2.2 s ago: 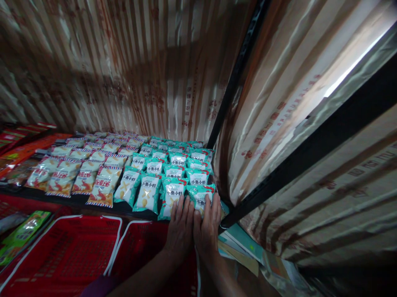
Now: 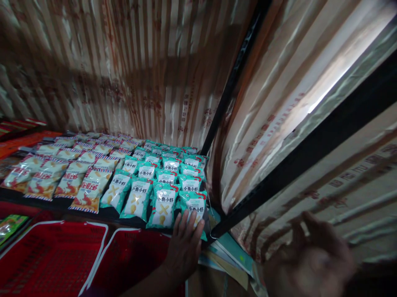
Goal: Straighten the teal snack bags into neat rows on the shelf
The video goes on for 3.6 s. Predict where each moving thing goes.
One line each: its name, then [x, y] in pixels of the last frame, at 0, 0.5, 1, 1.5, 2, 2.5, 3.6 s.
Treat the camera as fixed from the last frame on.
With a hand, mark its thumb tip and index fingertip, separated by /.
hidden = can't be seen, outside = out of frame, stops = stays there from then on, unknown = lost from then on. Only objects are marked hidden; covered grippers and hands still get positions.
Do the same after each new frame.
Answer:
left hand: [197, 239]/[202, 223] [192, 234]/[201, 220] [194, 234]/[202, 219] [194, 232]/[202, 218] [193, 231]/[202, 218] [192, 231]/[202, 217] [196, 235]/[203, 221]

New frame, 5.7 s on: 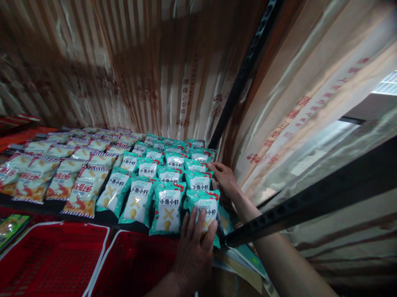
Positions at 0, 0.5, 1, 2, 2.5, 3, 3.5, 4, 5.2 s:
left hand: [206, 242]/[215, 224] [206, 240]/[217, 223] [206, 239]/[216, 223] [206, 242]/[216, 224] [206, 243]/[217, 225] [206, 243]/[216, 223] [207, 243]/[217, 222] [206, 241]/[216, 222] [205, 255]/[214, 235]
right hand: [208, 164]/[206, 167] [210, 162]/[211, 169] [208, 163]/[211, 170] [208, 170]/[205, 168] [208, 172]/[206, 171] [224, 169]/[218, 162] [202, 169]/[200, 171] [202, 173]/[200, 174] [235, 282]/[228, 261]

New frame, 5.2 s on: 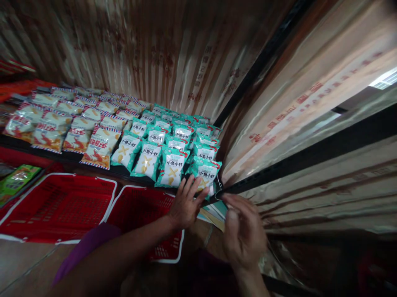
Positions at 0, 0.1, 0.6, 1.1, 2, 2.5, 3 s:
teal snack bag: [172, 167] [172, 167] [172, 167] [174, 168] [180, 166] stops
left hand: [200, 204]/[209, 191] [196, 208]/[205, 194] [175, 202]/[187, 190] [173, 193]/[181, 178] [182, 177]/[171, 160] stops
right hand: [226, 209]/[225, 197] [209, 194]/[208, 176] [194, 174]/[199, 161] [191, 179]/[199, 165] [193, 177]/[204, 164] stops

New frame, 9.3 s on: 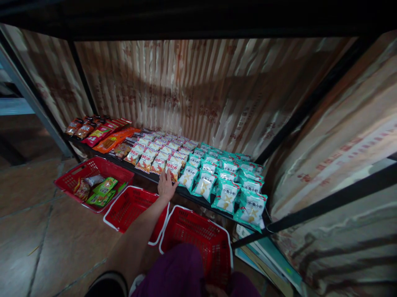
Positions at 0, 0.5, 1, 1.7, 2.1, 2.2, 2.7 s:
left hand: [177, 182]/[168, 169] [176, 182]/[170, 170] [174, 181]/[171, 172] [174, 181]/[171, 172] [173, 182]/[171, 173] [173, 183]/[170, 173] [189, 200]/[192, 192]

